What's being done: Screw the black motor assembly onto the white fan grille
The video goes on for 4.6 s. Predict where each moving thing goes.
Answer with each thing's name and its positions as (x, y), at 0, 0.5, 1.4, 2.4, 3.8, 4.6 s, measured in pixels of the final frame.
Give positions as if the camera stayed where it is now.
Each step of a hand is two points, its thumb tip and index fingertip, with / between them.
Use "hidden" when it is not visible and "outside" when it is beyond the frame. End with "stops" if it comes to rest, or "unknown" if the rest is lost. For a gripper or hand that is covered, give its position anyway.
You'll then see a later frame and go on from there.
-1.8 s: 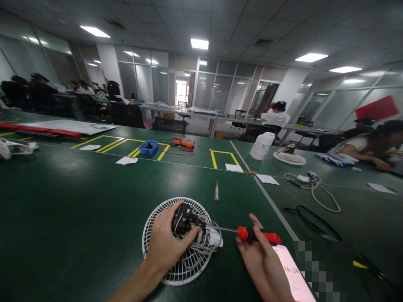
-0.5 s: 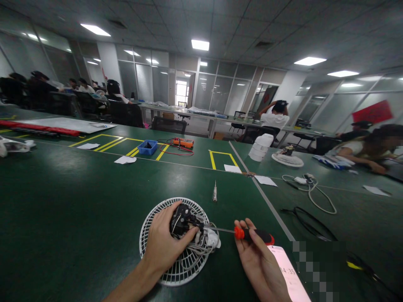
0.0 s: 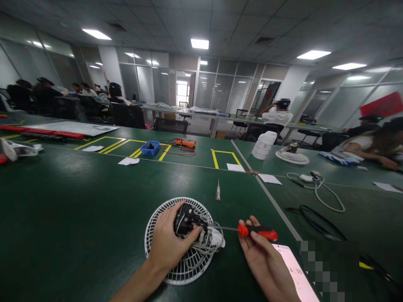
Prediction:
right hand: (251, 230)/(254, 219) (252, 226)/(255, 219) (255, 223)/(253, 222) (251, 227)/(254, 222) (259, 222)/(253, 216) (252, 228)/(255, 221)

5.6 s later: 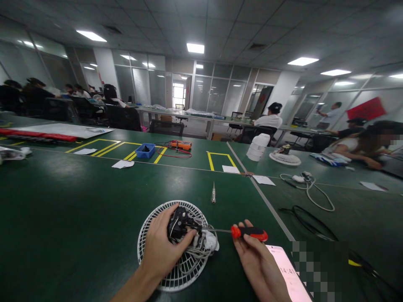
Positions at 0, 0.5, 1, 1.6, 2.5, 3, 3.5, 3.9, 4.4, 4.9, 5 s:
right hand: (245, 232)/(249, 223) (247, 229)/(251, 223) (247, 229)/(251, 222) (250, 229)/(251, 224) (250, 225)/(245, 229) (247, 233)/(249, 224) (249, 226)/(248, 225) (249, 228)/(248, 224) (250, 230)/(249, 228) (248, 232)/(248, 224) (252, 228)/(248, 227)

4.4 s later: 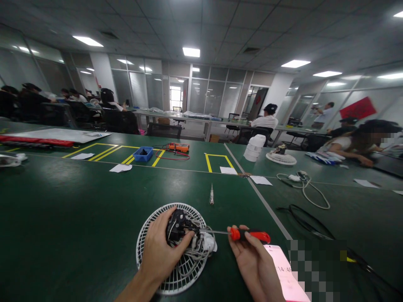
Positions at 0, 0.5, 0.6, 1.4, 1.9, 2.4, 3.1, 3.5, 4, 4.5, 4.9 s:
right hand: (247, 230)/(246, 228) (245, 233)/(245, 224) (249, 228)/(246, 227) (242, 230)/(240, 223) (243, 227)/(243, 225) (241, 227)/(242, 226) (241, 242)/(247, 223) (240, 243)/(247, 223) (250, 226)/(249, 229) (246, 229)/(248, 223) (245, 228)/(249, 233)

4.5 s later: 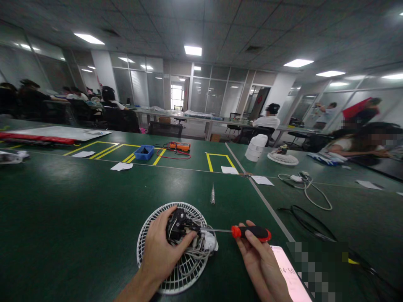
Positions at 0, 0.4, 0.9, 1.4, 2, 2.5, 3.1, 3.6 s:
red and black screwdriver: (242, 232) (243, 237) (243, 240) (244, 242) (247, 240) (245, 239) (251, 245) (235, 252)
right hand: (247, 229)/(250, 223) (246, 228)/(250, 233) (246, 227)/(249, 236) (249, 229)/(252, 235) (249, 234)/(252, 228) (245, 230)/(249, 233) (250, 225)/(249, 233) (227, 246)/(232, 224)

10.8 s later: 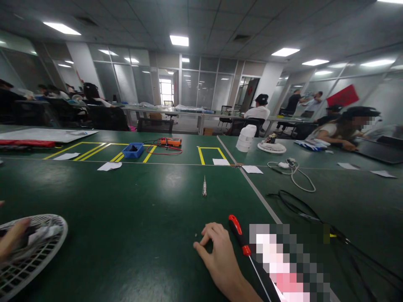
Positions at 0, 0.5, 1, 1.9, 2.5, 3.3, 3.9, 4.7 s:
white fan grille with black motor assembly: hidden hidden (120, 218) (177, 224) stops
right hand: (199, 243)/(201, 248) (185, 258)/(187, 229) (188, 247)/(195, 219) (216, 232)/(211, 234) (192, 258)/(185, 255) (189, 270)/(179, 257) (184, 278)/(177, 269) (189, 265)/(179, 257)

